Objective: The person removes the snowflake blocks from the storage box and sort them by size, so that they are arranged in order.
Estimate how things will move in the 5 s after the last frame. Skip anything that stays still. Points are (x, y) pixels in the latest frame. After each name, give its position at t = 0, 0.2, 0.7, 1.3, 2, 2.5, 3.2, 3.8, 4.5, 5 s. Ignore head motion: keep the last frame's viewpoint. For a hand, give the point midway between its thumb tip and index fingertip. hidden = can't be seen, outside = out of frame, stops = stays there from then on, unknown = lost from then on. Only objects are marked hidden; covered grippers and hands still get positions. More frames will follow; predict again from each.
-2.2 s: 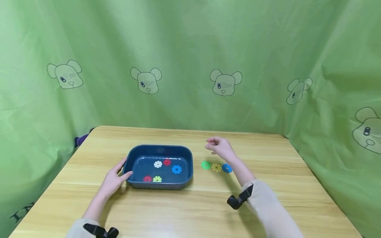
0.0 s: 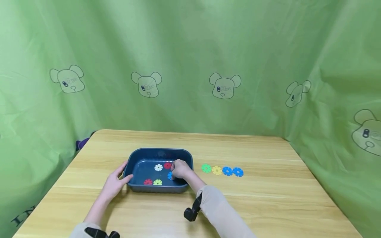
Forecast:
blue snowflake block: (172, 176) (172, 176) (172, 176) (171, 175) (170, 169) (183, 163) (220, 167) (242, 171) (250, 172) (249, 172)
right hand: (182, 174) (182, 175) (182, 175) (181, 175) (179, 165) (193, 160) (230, 164) (253, 167) (261, 169) (260, 171)

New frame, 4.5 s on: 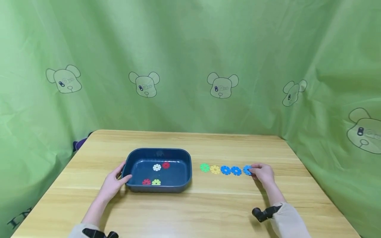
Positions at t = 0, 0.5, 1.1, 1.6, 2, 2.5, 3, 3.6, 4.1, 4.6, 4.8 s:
right hand: (259, 168) (258, 169) (258, 169) (249, 159) (232, 156) (208, 155) (181, 156) (166, 172) (165, 180) (168, 177) (170, 173)

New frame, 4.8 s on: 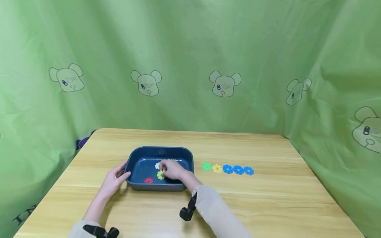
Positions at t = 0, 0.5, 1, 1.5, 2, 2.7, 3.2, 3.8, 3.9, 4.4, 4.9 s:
small yellow-green snowflake block: (161, 175) (168, 167) (179, 159) (202, 158) (228, 163) (257, 168) (260, 171) stops
right hand: (172, 172) (178, 164) (190, 156) (212, 156) (238, 162) (266, 166) (271, 169) (270, 169) (270, 169) (270, 166) (253, 154)

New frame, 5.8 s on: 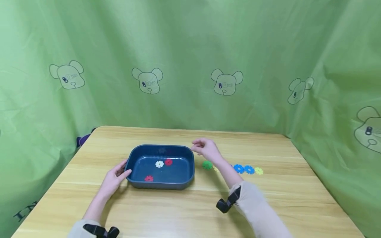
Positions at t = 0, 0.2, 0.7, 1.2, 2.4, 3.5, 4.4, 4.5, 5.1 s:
small red snowflake block: (149, 178) (149, 178) (149, 178) (149, 178) (153, 173) (177, 161) (229, 163) (235, 163) (265, 166)
right hand: (201, 146) (188, 148) (167, 158) (158, 172) (165, 171) (187, 159) (239, 159) (245, 160) (274, 164)

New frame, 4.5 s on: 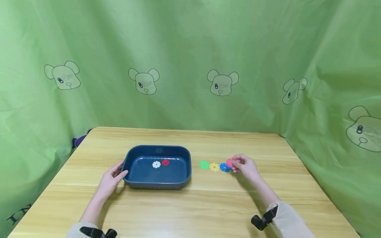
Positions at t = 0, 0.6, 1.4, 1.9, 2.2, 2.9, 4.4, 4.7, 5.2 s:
small red snowflake block: (231, 163) (260, 165) (263, 170) (263, 170) (263, 171) hidden (263, 170) stops
right hand: (241, 160) (270, 163) (274, 168) (275, 167) (276, 167) (250, 155) (177, 154) (175, 157) (175, 163)

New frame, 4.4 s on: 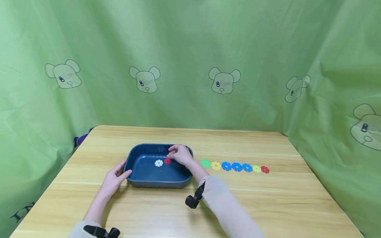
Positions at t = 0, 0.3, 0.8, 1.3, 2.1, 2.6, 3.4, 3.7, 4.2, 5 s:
small red snowflake block: (167, 161) (167, 161) (168, 163) (168, 163) (171, 155) (190, 150) (242, 160) (259, 163) (277, 167) (274, 170)
right hand: (178, 152) (177, 156) (176, 162) (178, 162) (180, 153) (198, 149) (250, 158) (267, 161) (285, 165) (283, 169)

